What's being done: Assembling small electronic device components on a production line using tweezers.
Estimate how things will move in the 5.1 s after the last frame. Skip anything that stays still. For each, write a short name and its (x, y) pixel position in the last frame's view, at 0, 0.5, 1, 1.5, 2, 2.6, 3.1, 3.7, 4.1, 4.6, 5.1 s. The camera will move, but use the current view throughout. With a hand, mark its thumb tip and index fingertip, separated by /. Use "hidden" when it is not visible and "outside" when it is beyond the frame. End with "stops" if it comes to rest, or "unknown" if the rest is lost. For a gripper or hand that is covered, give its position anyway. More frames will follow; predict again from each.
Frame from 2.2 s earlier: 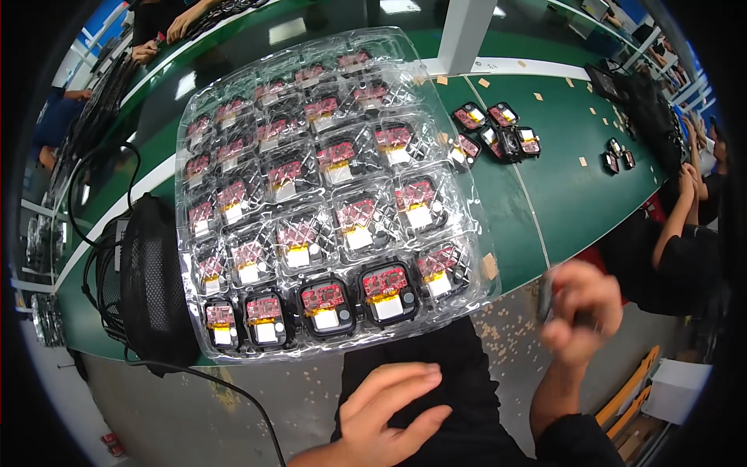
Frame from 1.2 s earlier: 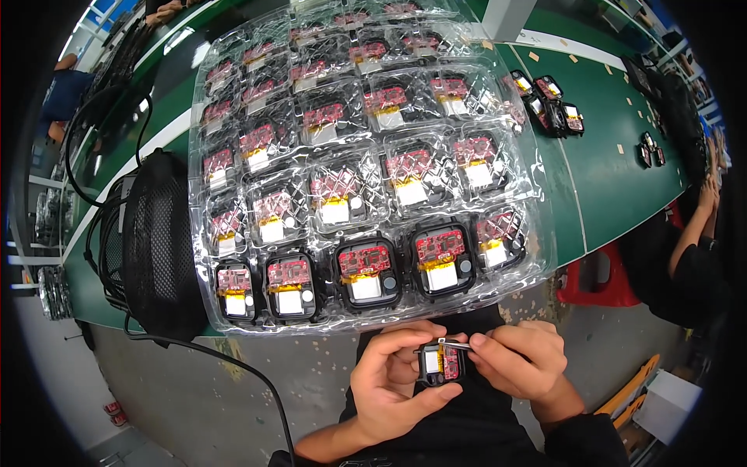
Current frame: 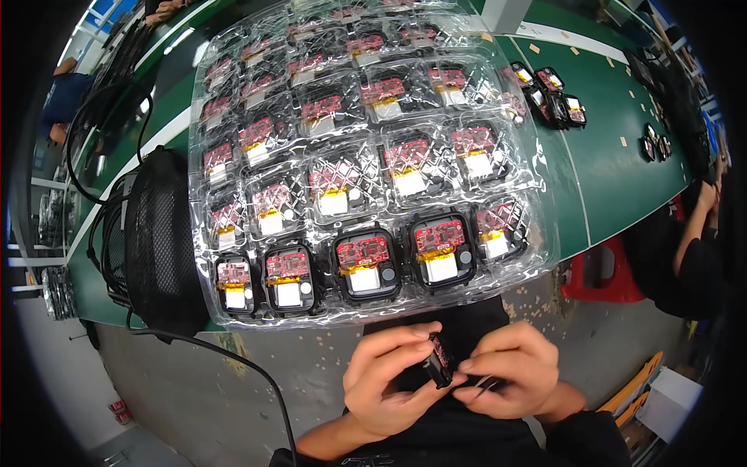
metal tweezers: (486, 384) (462, 401) (549, 358) (498, 343) (550, 159) (541, 206) (591, 326) (506, 342) (489, 335) (465, 341) (463, 338)
black watch case with red circuit board: (439, 360) (440, 368) (540, 261) (499, 232) (501, 222) stops
black watch case with red circuit board: (516, 108) (516, 108) (516, 108) (516, 108) (516, 108) (546, 177) (578, 270) (453, 364) stops
left hand: (453, 372)/(425, 342) (449, 373)/(431, 358) (388, 375)/(356, 360) (366, 320)/(358, 309) (366, 312)/(356, 299) (370, 303)/(352, 293) (453, 397)/(441, 401) (468, 407)/(434, 333) (465, 397)/(442, 326) stops
right hand: (450, 391)/(459, 363) (441, 394)/(450, 373) (542, 296)/(550, 276) (513, 289)/(516, 250) (545, 163)/(557, 121) (531, 209)/(548, 195) (536, 313)/(587, 280) (482, 358)/(497, 321) (480, 337)/(475, 326) (470, 345)/(474, 334) (479, 343)/(474, 332)

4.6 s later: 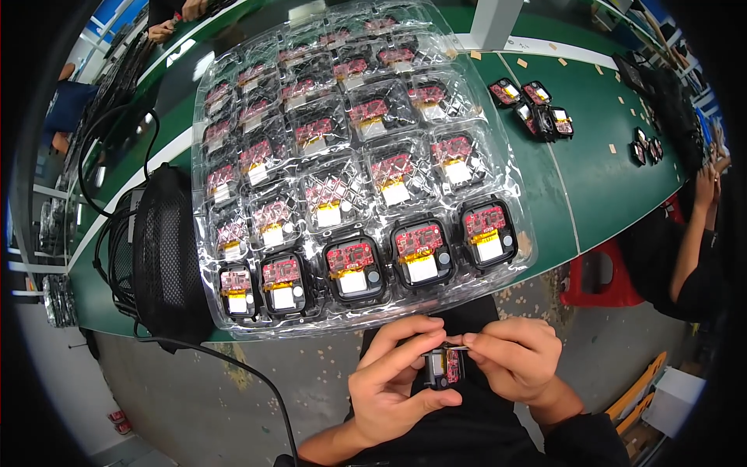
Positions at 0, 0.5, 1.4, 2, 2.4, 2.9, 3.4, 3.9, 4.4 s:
metal tweezers: (458, 348) (455, 345) (547, 377) (486, 236) (547, 242) (566, 219) (555, 207) (565, 166) (533, 177)
black watch case with red circuit board: (445, 367) (443, 365) (497, 342) (458, 158) stops
black watch case with red circuit board: (528, 120) (528, 120) (528, 120) (528, 120) (528, 120) (528, 120) (528, 120) (528, 120) (522, 150)
black watch case with red circuit board: (544, 123) (544, 123) (544, 123) (544, 123) (544, 123) (544, 123) (544, 123) (544, 123) (544, 140)
left hand: (458, 398)/(438, 329) (460, 395)/(436, 329) (467, 385)/(462, 356) (374, 323)/(341, 321) (373, 320)/(340, 320) (372, 324)/(333, 326) (372, 315)/(338, 320) (366, 322)/(332, 314) (365, 353)/(326, 343)
right hand: (463, 352)/(465, 340) (471, 349)/(465, 339) (498, 364)/(513, 343) (523, 213)/(481, 179) (533, 220)/(493, 163) (519, 205)/(515, 153) (518, 191)/(512, 146) (528, 165)/(535, 124) (526, 183)/(533, 165)

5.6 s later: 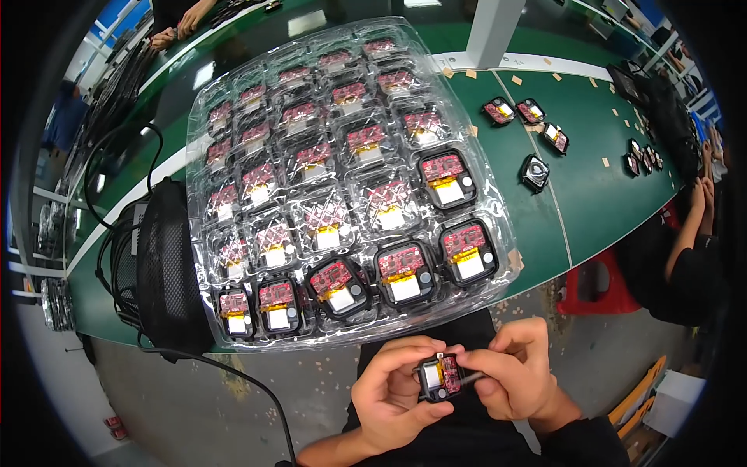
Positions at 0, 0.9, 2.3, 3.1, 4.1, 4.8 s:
metal tweezers: (472, 378) (455, 362) (498, 422) (397, 276) (541, 195) (538, 345)
black watch case with red circuit board: (440, 377) (438, 379) (455, 380) (384, 191) stops
black watch case with red circuit board: (533, 173) (533, 173) (533, 173) (533, 173) (533, 175) (486, 366)
left hand: (452, 410)/(425, 348) (448, 408)/(423, 348) (460, 403)/(451, 385) (387, 327)/(357, 288) (453, 402)/(475, 391) (463, 389)/(457, 364)
right hand: (466, 375)/(463, 358) (470, 355)/(466, 346) (446, 399)/(462, 372) (433, 253)/(411, 214) (535, 187)/(545, 168) (490, 350)/(486, 339)

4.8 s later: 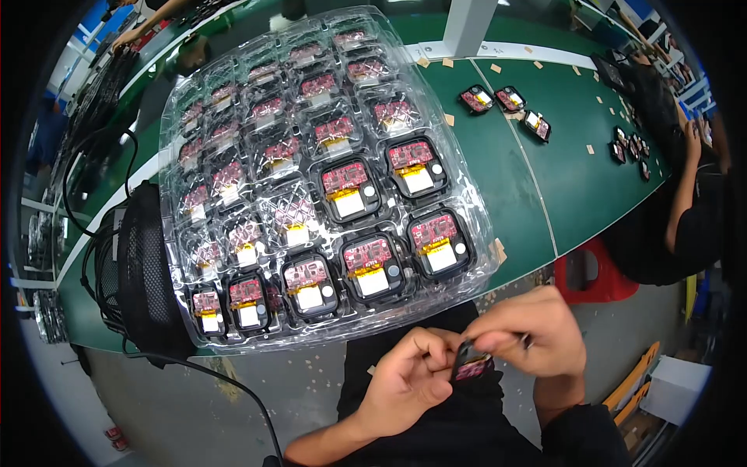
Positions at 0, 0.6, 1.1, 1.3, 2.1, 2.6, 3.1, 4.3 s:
metal tweezers: (524, 340) (459, 355) (445, 353) (441, 351) (445, 344) (439, 349) (439, 348) hidden
black watch case with red circuit board: (472, 362) (432, 372) (429, 371) (426, 369) (421, 364) (422, 364) (425, 364) (298, 208)
left hand: (447, 387)/(441, 360) (440, 409)/(430, 343) (442, 404)/(427, 348) (445, 404)/(421, 343) (442, 393)/(417, 340) (439, 392)/(412, 334) (443, 393)/(418, 339) (417, 389)/(385, 393)
right hand: (474, 346)/(469, 334) (459, 357)/(467, 337) (454, 359)/(461, 344) (450, 355)/(457, 344) (454, 342)/(463, 331) (445, 354)/(453, 342) (446, 353)/(452, 343) (341, 241)/(324, 236)

